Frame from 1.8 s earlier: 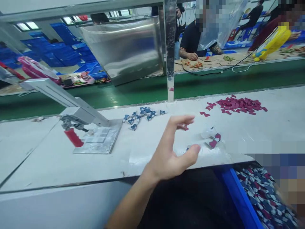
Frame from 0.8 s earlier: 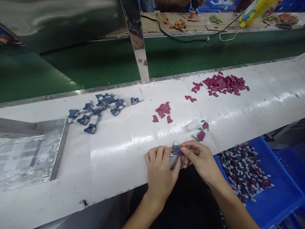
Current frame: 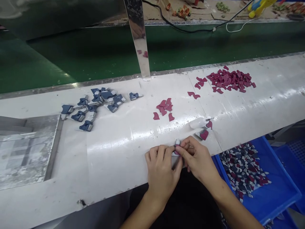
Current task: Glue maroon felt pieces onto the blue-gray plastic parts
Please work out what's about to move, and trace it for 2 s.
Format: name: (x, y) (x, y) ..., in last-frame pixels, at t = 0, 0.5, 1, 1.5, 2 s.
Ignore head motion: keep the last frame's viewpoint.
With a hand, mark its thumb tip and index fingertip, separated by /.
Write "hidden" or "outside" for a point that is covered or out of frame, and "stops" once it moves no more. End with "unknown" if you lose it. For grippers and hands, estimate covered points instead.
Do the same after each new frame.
blue-gray plastic part: (176, 149) (177, 150) (189, 158) (193, 165) (192, 167)
maroon felt piece: (177, 151) (178, 149) (190, 159) (193, 169) (191, 171)
left hand: (177, 153)/(175, 152) (175, 156)/(177, 152) (183, 167)/(189, 159) (191, 175)/(192, 163) (197, 173)/(190, 177)
right hand: (175, 146)/(180, 150) (174, 150)/(179, 150) (181, 160)/(190, 172) (192, 157)/(195, 174) (194, 162)/(198, 179)

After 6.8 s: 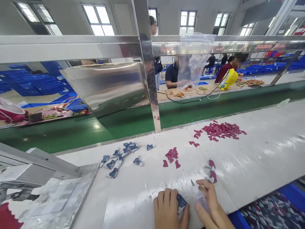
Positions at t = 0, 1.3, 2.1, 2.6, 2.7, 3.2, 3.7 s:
clear plastic glue bottle: (202, 199) (208, 203) (214, 208) (208, 201) (209, 201) (208, 206) (209, 206)
blue-gray plastic part: (181, 202) (187, 209) stops
left hand: (179, 204)/(181, 197) (194, 216)/(186, 210) stops
right hand: (198, 196)/(196, 183) (202, 202)/(204, 201) (206, 204)/(212, 209) (201, 198)/(206, 199) (201, 199)/(206, 199) (201, 206)/(204, 203) (201, 206)/(204, 202)

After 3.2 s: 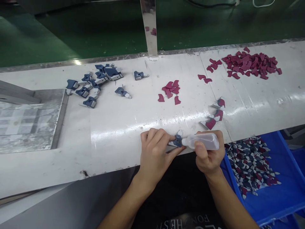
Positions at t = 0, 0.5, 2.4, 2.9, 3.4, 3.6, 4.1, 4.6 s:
clear plastic glue bottle: (203, 141) (204, 141) (209, 123) (210, 125) (206, 133) (207, 135) (203, 138) (212, 140)
blue-gray plastic part: (177, 141) (177, 141) (181, 122) stops
blue-gray plastic part: (122, 92) (122, 92) hidden hidden hidden (179, 139) stops
right hand: (194, 140)/(199, 138) (195, 141)/(199, 137) (217, 122)/(202, 120) (217, 122)/(201, 122) (207, 130)/(201, 133) (204, 132)/(201, 135) (198, 134)/(198, 136) (205, 136)/(208, 143)

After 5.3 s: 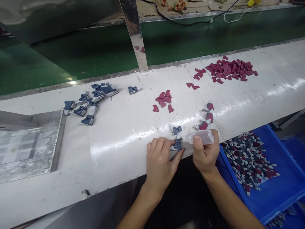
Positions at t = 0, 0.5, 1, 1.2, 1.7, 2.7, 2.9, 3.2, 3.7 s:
clear plastic glue bottle: (201, 137) (199, 141) (213, 138) (213, 138) (212, 136) (197, 144) (195, 144) (195, 144) (202, 143)
blue-gray plastic part: (178, 144) (178, 144) (178, 145) (179, 140) stops
blue-gray plastic part: (133, 90) (133, 90) (133, 90) (133, 90) (135, 89) (172, 150) stops
left hand: (180, 147)/(176, 145) (181, 147)/(176, 145) (180, 146)/(176, 144) (184, 146)/(178, 141) (132, 96)/(139, 87) (174, 152)/(171, 151) stops
right hand: (195, 135)/(199, 138) (194, 139)/(196, 140) (209, 136)/(206, 137) (211, 137)/(208, 137) (214, 134)/(209, 135) (192, 143)/(192, 143) (189, 143)/(189, 143) (188, 145)/(189, 144) (193, 141)/(197, 145)

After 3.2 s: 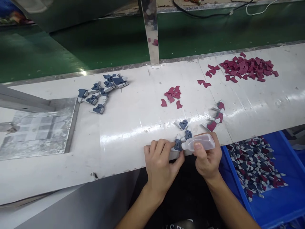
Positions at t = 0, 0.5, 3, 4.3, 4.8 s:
clear plastic glue bottle: (200, 142) (207, 142) (188, 98) stops
blue-gray plastic part: (178, 145) (178, 145) (155, 126) stops
bunch of maroon felt pieces: (248, 69) (248, 69) (248, 69) (245, 67) (237, 70)
right hand: (194, 141)/(195, 142) (200, 139)/(204, 143) (203, 101)/(202, 80) (260, 62)/(262, 59) (242, 72)/(236, 67)

